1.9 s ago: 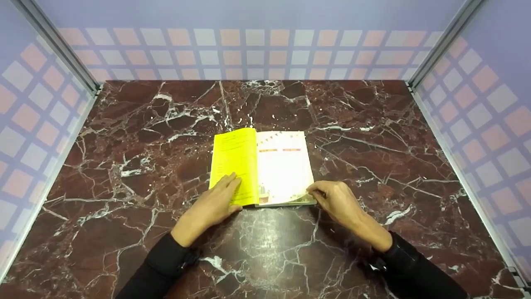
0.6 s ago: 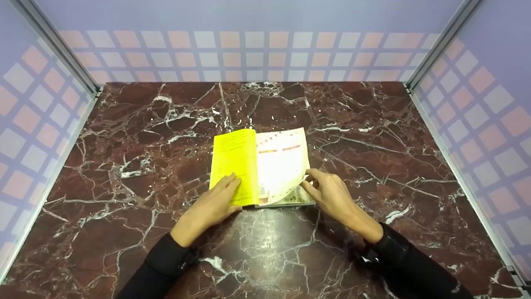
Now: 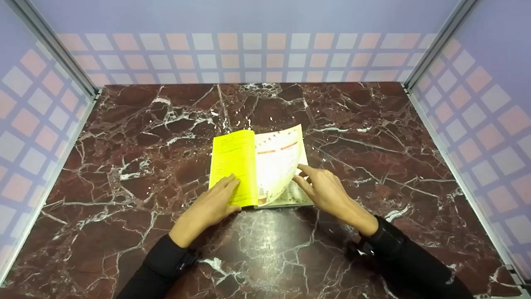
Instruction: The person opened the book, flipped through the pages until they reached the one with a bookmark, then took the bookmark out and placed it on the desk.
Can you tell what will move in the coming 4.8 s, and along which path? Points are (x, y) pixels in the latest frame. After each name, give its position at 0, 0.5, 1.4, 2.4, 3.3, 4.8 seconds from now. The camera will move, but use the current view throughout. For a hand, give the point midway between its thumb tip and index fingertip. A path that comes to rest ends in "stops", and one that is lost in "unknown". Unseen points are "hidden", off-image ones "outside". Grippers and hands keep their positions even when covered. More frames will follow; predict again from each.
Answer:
left hand: (237, 190) (237, 191) (237, 190) (237, 189) (229, 189) (207, 172)
right hand: (289, 168) (286, 166) (266, 170) (248, 184) (246, 192) (243, 195)

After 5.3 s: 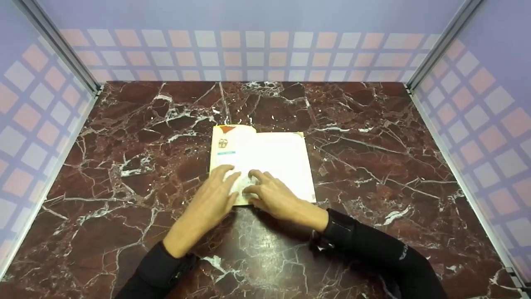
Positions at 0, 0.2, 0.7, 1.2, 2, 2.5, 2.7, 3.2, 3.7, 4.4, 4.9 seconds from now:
left hand: (234, 180) (237, 184) stops
right hand: (244, 193) (244, 193) (243, 193) (246, 194) (269, 190) (300, 182) (304, 186) (301, 196) stops

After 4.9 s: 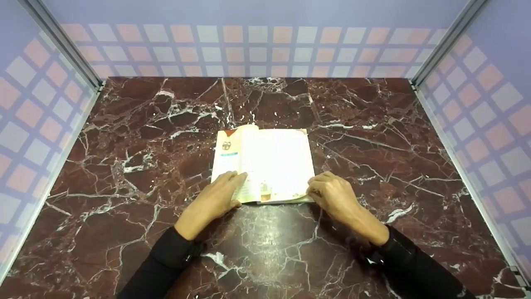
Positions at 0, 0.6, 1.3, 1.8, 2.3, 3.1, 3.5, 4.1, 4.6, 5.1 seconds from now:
right hand: (306, 191) (305, 188) (303, 186) (302, 184) (298, 179) (295, 165) (290, 170) (283, 171) (278, 162) (272, 163)

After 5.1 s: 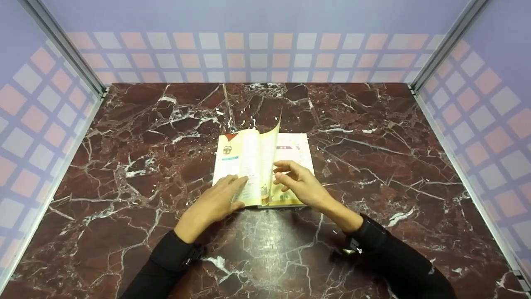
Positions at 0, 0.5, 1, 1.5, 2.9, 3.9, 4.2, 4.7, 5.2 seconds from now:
left hand: (243, 188) (242, 187) (240, 187) (238, 184) (209, 185) (235, 175) (243, 184) (241, 188) (242, 189)
right hand: (272, 167) (263, 170) (259, 173) (254, 181) (251, 191) (251, 195) stops

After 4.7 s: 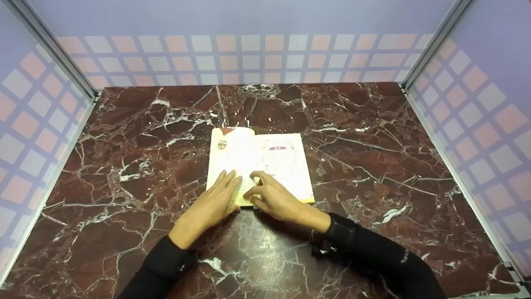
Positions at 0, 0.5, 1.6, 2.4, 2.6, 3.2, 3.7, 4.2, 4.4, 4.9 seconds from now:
right hand: (246, 196) (246, 197) (267, 191) (304, 185) (306, 187) (302, 194) stops

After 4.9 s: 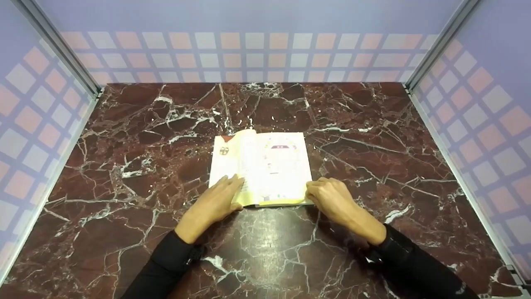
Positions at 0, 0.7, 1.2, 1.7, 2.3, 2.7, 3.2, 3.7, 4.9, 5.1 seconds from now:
right hand: (307, 193) (307, 188) (307, 175) (305, 168) (300, 174) (296, 173) (285, 171) (275, 169) (257, 179) (255, 180)

